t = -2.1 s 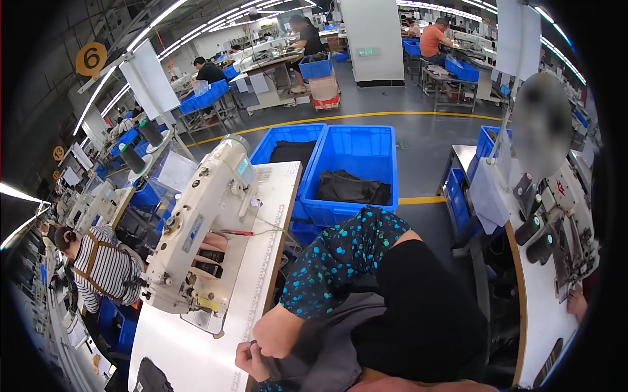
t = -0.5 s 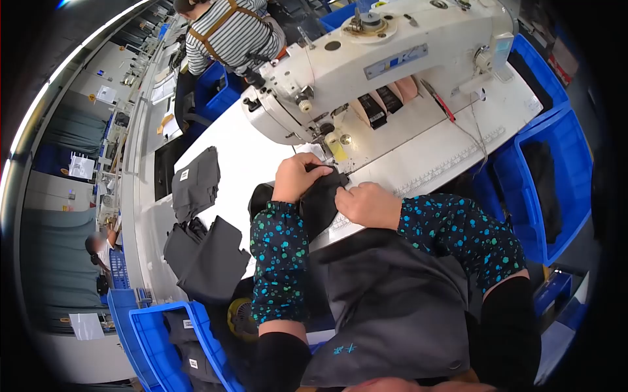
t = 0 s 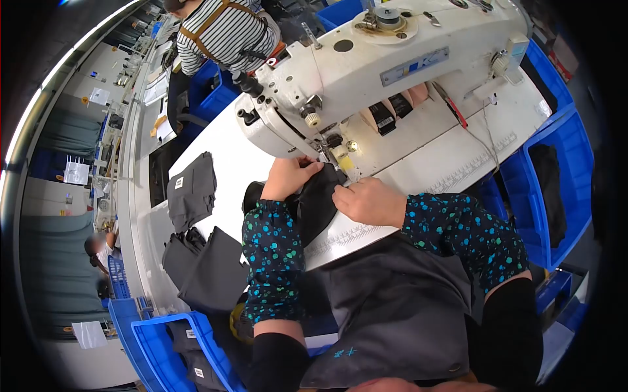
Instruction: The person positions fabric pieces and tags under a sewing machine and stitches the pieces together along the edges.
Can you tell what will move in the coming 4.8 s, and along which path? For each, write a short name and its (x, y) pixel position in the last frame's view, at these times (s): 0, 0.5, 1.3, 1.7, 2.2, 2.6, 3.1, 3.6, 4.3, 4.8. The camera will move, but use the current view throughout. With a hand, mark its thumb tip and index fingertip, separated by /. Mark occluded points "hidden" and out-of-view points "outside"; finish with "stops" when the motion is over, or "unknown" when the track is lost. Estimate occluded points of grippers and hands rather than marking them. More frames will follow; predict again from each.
sewn black fabric pouch: (313, 201) (311, 195) (311, 192) (309, 192) (302, 195) stops
left hand: (319, 166)/(313, 162) (320, 154)/(314, 142) (317, 155)/(311, 143) (309, 156)/(301, 145) (268, 161)/(256, 149) (310, 195)/(291, 166) (354, 212)/(333, 174) (354, 224)/(331, 180) (362, 212)/(331, 165) (357, 226)/(324, 171)
right hand: (348, 207)/(348, 202) (345, 194)/(341, 186) (344, 192)/(345, 191) (341, 194)/(347, 192) (336, 186)/(341, 183) (337, 183)/(342, 181) (344, 185)/(347, 183) (344, 187)/(348, 184) (338, 190)/(343, 186) (341, 194)/(345, 189)

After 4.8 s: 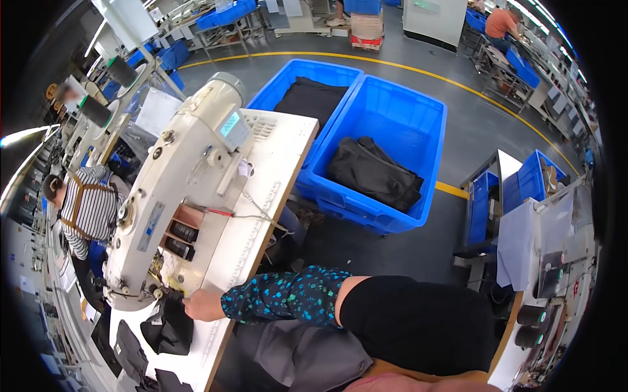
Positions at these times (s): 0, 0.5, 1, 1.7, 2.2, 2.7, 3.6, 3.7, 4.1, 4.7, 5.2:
sewn black fabric pouch: (169, 326) (161, 333) (137, 343) (128, 365) (128, 366) (114, 340) (117, 319) (115, 318) (113, 315) (118, 326) (123, 353)
left hand: (149, 337)/(135, 317) (160, 368)/(139, 339) outside outside outside (184, 310)/(181, 307) (180, 305)/(173, 296) (177, 303)/(170, 294) (170, 296)/(171, 299) (171, 300)/(168, 299) (168, 377)/(158, 374)
right hand: (194, 313)/(196, 309) (196, 311)/(197, 308) (198, 308)/(192, 304) (197, 305)/(190, 303) (197, 305)/(189, 302) (201, 307)/(191, 302) (193, 303)/(186, 298) (192, 300)/(184, 296) (188, 298)/(186, 295) (188, 296)/(185, 295) (188, 322)/(179, 317)

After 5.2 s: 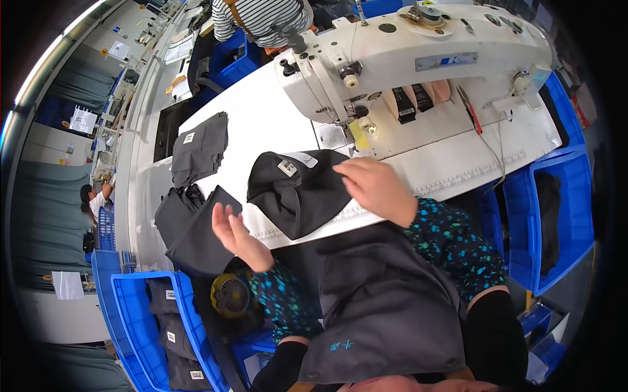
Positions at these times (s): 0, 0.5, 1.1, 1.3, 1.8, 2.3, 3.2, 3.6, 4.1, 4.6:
sewn black fabric pouch: (297, 191) (327, 216) (381, 218) (429, 230) (555, 213) (547, 195) (549, 220) stops
left hand: (235, 216)/(224, 204) (278, 205)/(278, 190) (335, 185)/(344, 189) (338, 188)/(348, 197) (346, 187)/(351, 198) (328, 228)/(355, 228) (188, 347)/(297, 262) (155, 336)/(211, 200) (214, 145)/(209, 144) (204, 139)/(203, 147)
right hand: (344, 183)/(339, 168) (357, 200)/(365, 196) (390, 229)/(383, 203) (444, 230)/(439, 211) (548, 218)/(558, 194) (546, 202)/(550, 190) (372, 154)/(368, 147) stops

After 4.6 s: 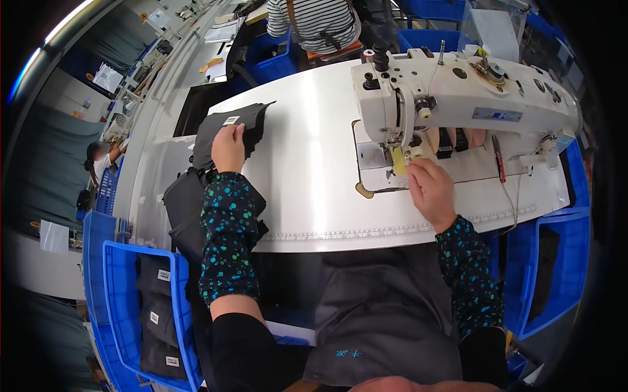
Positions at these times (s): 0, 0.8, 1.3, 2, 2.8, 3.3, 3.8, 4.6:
dark fabric panel with white logo label: (234, 127) (336, 202) (336, 202) (336, 203) (331, 204) (303, 190) (303, 190) (356, 200)
plain dark fabric panel: (192, 230) (192, 230) (236, 218) (242, 227) (179, 232) (381, 216) (385, 219) (373, 236)
left hand: (244, 126)/(239, 133) (249, 184)/(235, 174) (225, 195)/(219, 193) (239, 202)/(226, 209) (134, 180)/(150, 183) (387, 172)/(382, 165) (376, 180)/(370, 175) (334, 208)/(319, 202)
right hand: (411, 176)/(411, 169) (384, 221)/(384, 206) (376, 229)/(373, 204) (378, 228)/(374, 203) (374, 227)/(369, 202) (380, 228)/(379, 216) (395, 205)/(402, 199) (405, 217)/(409, 213)

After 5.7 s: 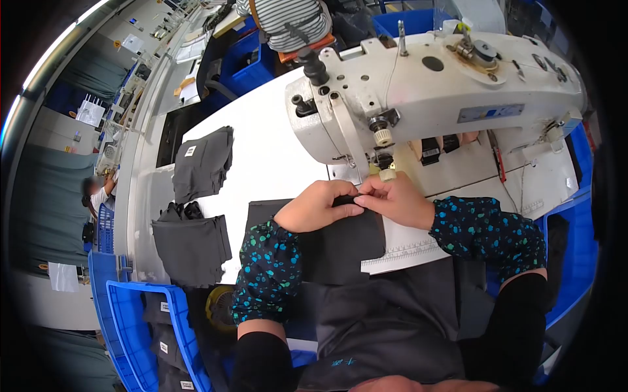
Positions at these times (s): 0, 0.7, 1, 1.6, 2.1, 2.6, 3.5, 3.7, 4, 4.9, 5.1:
dark fabric panel with white logo label: (265, 213) (270, 211) (265, 210) (263, 210) (266, 211) (264, 212) (266, 200) (267, 199) (269, 199) (268, 193) (268, 192)
plain dark fabric panel: (334, 243) (340, 240) (339, 240) (337, 239) (338, 239) (338, 239) (334, 225) (338, 225) (340, 226) (338, 219) (339, 218)
left hand: (360, 208)/(353, 201) (349, 188)/(344, 185) (343, 200)/(342, 193) (348, 194)/(343, 191) (344, 194)/(339, 190) (351, 198)/(348, 192) (351, 179)/(350, 177) (354, 178)/(353, 177) (351, 180)/(351, 180) (352, 172)/(351, 163) (353, 168)/(352, 155)
right hand: (358, 202)/(361, 201) (362, 194)/(367, 196) (361, 195)/(367, 196) (362, 198)/(364, 195) (361, 195)/(365, 198) (361, 196)/(366, 201) (376, 210)/(371, 208) (375, 212)/(371, 208) (377, 215)/(373, 209) (380, 207)/(373, 200) (381, 204)/(372, 198)

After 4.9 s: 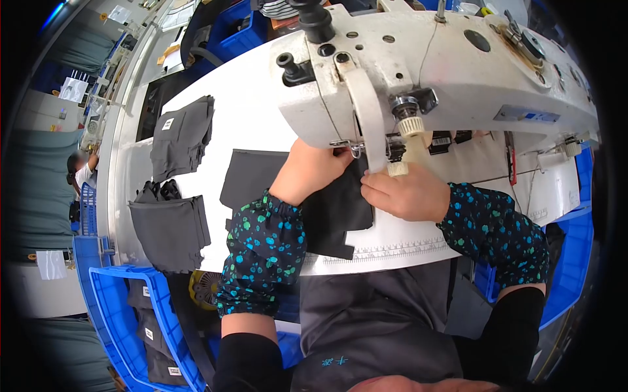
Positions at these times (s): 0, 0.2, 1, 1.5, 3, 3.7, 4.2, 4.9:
plain dark fabric panel: (330, 208) (330, 207) (331, 205) (332, 205) (302, 200) (297, 189) stops
black tag with barcode: hidden hidden hidden hidden hidden (445, 142) (441, 137) (364, 190)
left hand: (348, 154)/(348, 143) (349, 150)/(350, 134) (347, 147)/(349, 133) (351, 147)/(351, 130) (349, 187)/(362, 173) (347, 178)/(362, 166) (369, 193)/(371, 185) (370, 186)/(377, 185)
right hand: (379, 198)/(372, 190) (380, 195)/(371, 187) (379, 189)/(370, 181) (380, 191)/(375, 186) (376, 208)/(374, 201) (409, 194)/(410, 190) (449, 158)/(447, 153) (449, 164)/(453, 159)

